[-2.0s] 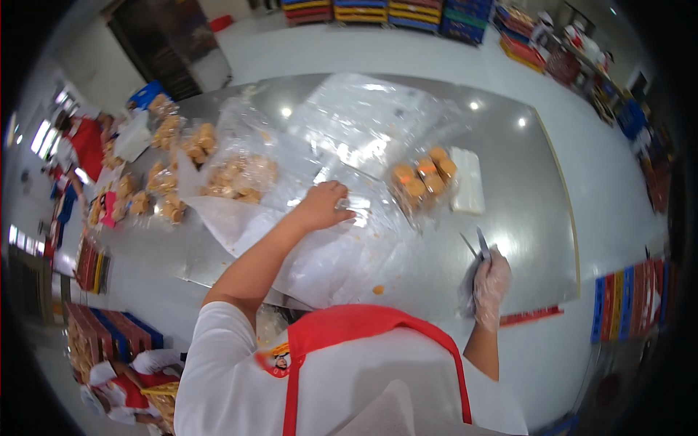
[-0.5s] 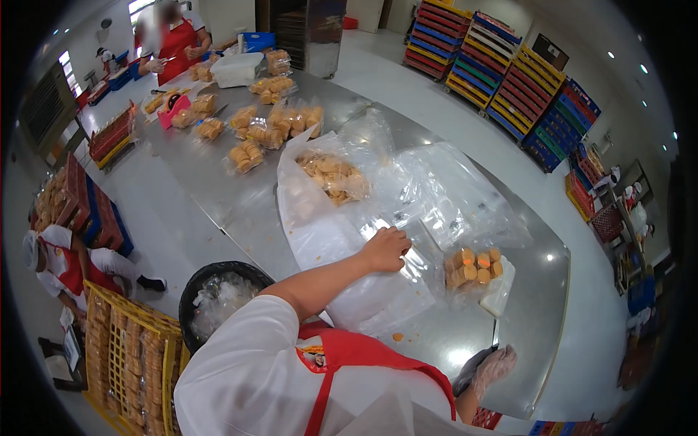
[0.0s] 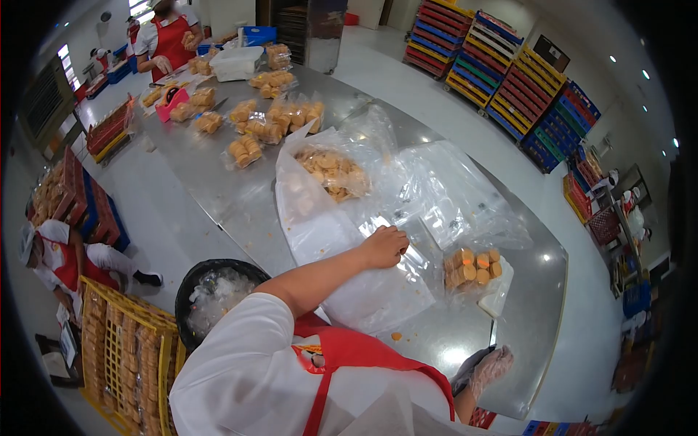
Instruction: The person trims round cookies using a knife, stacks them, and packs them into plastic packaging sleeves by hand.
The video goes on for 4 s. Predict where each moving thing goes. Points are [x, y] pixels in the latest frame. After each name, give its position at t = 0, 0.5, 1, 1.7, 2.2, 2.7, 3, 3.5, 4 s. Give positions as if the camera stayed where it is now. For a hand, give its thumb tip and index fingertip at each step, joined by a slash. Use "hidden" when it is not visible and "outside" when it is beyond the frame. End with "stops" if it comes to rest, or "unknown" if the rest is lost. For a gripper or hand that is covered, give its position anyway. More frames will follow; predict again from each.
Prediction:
empty clear plastic sleeve: [408, 251] [413, 250] [417, 253] [411, 260] [413, 313] [404, 307] [392, 303] [410, 278] [425, 268]
left hand: [394, 255]/[399, 254] [403, 244]/[404, 243] [429, 291]/[429, 286] [415, 293]/[415, 294] [414, 303]/[416, 298] [412, 298]/[412, 294] [400, 296]/[399, 291] [411, 261]/[406, 235] [436, 286]/[427, 241]
right hand: [500, 352]/[506, 348] [504, 355]/[516, 350] [436, 309]/[453, 287] [454, 305]/[481, 286] [439, 310]/[443, 301] [436, 299]/[443, 293] [407, 319]/[403, 301] [398, 280]/[403, 251] [408, 245]/[413, 237]

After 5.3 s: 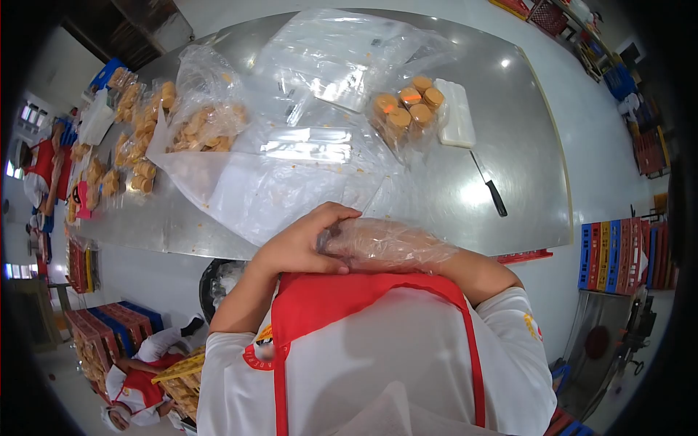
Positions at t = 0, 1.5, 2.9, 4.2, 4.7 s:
clear pack of round cookies with orange sticker: [390, 114] [390, 114] [334, 227] [309, 183] [293, 189]
left hand: [343, 271]/[359, 215] [302, 214]/[269, 167] [328, 251]/[319, 207] [270, 183]/[311, 176] [277, 219]/[240, 184]
right hand: [343, 262]/[333, 256] [405, 162]/[419, 155] [384, 215]/[381, 209] [395, 189]/[384, 201] [488, 166]/[494, 159]

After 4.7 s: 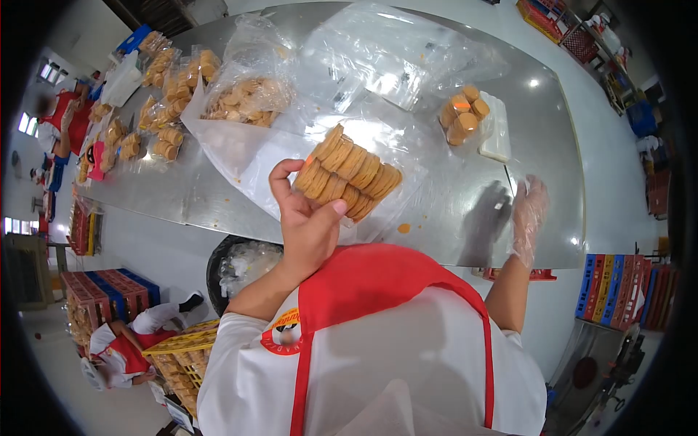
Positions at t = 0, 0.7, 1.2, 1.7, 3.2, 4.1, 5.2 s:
black-handled knife: [514, 193] [518, 193] [468, 176] [430, 152] [436, 182] [394, 190] [391, 194]
clear pack of round cookies with orange sticker: [347, 174] [334, 186] [364, 185] [393, 219] [395, 190] [394, 182] [395, 175]
left hand: [339, 202]/[300, 160] [348, 206]/[287, 195] [369, 213]/[336, 177] [364, 193]/[370, 156] [380, 189]/[373, 184] [375, 166]/[370, 165] [378, 163]/[377, 165]
right hand: [522, 182]/[528, 176] [520, 200]/[524, 194] [445, 179]/[447, 154] [403, 166]/[400, 163] [432, 195]/[424, 184] [403, 219]/[400, 177] [399, 221]/[394, 181]

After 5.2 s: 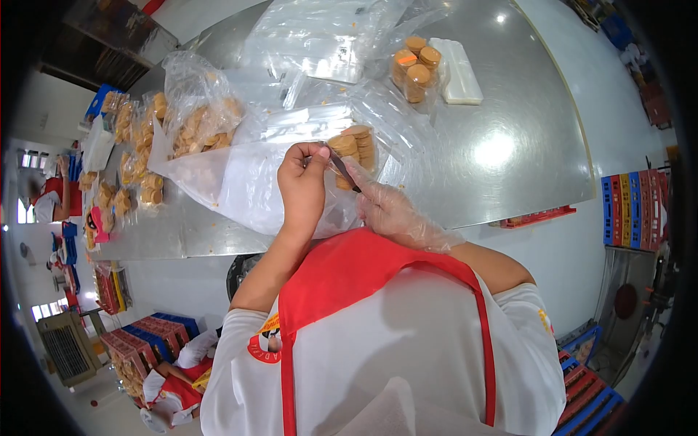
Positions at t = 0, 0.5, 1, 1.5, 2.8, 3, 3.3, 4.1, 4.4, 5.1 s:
clear pack of round cookies with orange sticker: [352, 155] [358, 157] [347, 152] [365, 157] [373, 157] [373, 157] [358, 151] [360, 153] [353, 152] [362, 150]
left hand: [325, 149]/[326, 152] [328, 157]/[326, 158] [322, 154]/[322, 156] [331, 164]/[330, 157] [343, 166]/[334, 149] [339, 170]/[332, 157] [321, 157]/[317, 151] [329, 157]/[328, 150] [322, 155]/[320, 150] [324, 149]/[322, 146]
right hand: [363, 202]/[348, 162] [357, 198]/[343, 164] [360, 204]/[343, 170] [360, 192]/[347, 165] [360, 188]/[349, 161] [359, 184]/[346, 161] [364, 191]/[348, 168] [356, 191]/[344, 164] [355, 196]/[341, 167] [350, 194]/[339, 167]

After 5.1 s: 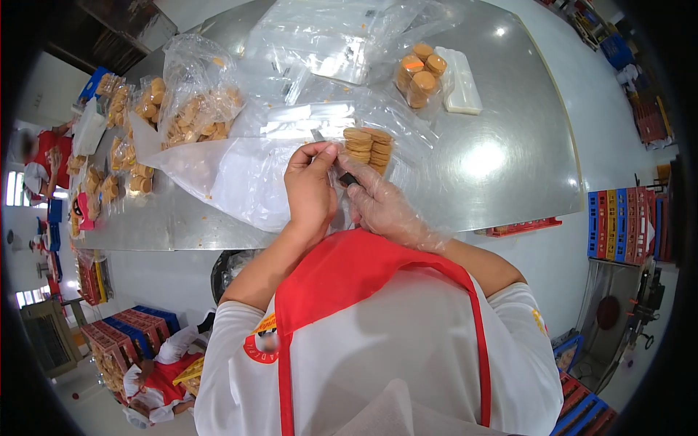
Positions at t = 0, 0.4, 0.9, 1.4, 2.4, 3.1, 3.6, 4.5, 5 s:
black-handled knife: [344, 175] [339, 184] [340, 180] [351, 193] [470, 169] stops
clear pack of round cookies with orange sticker: [366, 150] [347, 144] [361, 151] [342, 148] [371, 190] [379, 186] [376, 179] [371, 174] [366, 202]
left hand: [329, 147]/[327, 144] [315, 143]/[311, 141] [323, 144]/[320, 143] [304, 139]/[300, 136] [359, 184]/[358, 185] [314, 167]/[319, 175] [340, 174]/[338, 169] [359, 188]/[351, 181] [359, 189]/[353, 186]
right hand: [353, 194]/[342, 166] [347, 199]/[335, 173] [347, 197]/[334, 171] [366, 210]/[349, 189] [371, 178]/[367, 167] [393, 172]/[399, 173] [388, 168]/[391, 171] [370, 188]/[365, 173] [369, 197]/[369, 179]

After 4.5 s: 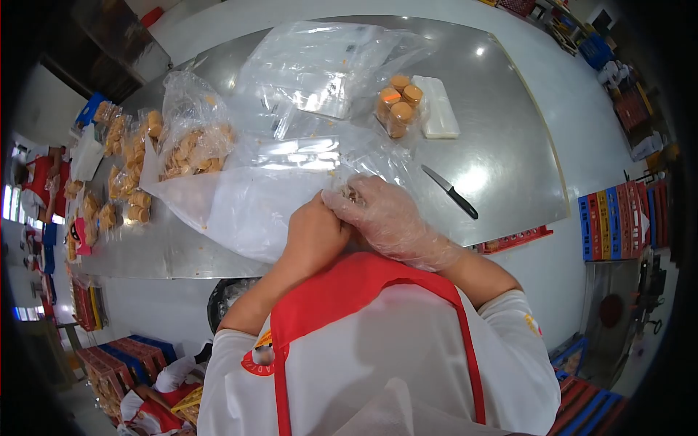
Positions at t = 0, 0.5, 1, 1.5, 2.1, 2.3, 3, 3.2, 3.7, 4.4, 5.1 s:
clear pack of round cookies with orange sticker: [353, 203] [350, 229] [347, 219] [356, 226] [353, 213] [352, 212] [357, 219] [361, 207] [350, 202] [345, 206] [331, 210]
left hand: [344, 216]/[336, 210] [344, 217]/[338, 215] [338, 212]/[334, 212] [344, 217]/[340, 223] [336, 211]/[331, 208] [338, 209]/[334, 202] [321, 207]/[324, 202] [327, 202]/[328, 196] [314, 200]/[311, 192] [323, 219]/[317, 184] [338, 236]/[326, 189]
right hand: [353, 215]/[347, 202] [353, 224]/[351, 207] [354, 208]/[354, 196] [361, 218]/[363, 211] [369, 202]/[376, 206] [366, 197]/[371, 199] [371, 187]/[371, 192] [381, 179]/[380, 184] [391, 184]/[388, 187] [380, 183]/[378, 186] [381, 190]/[399, 181]

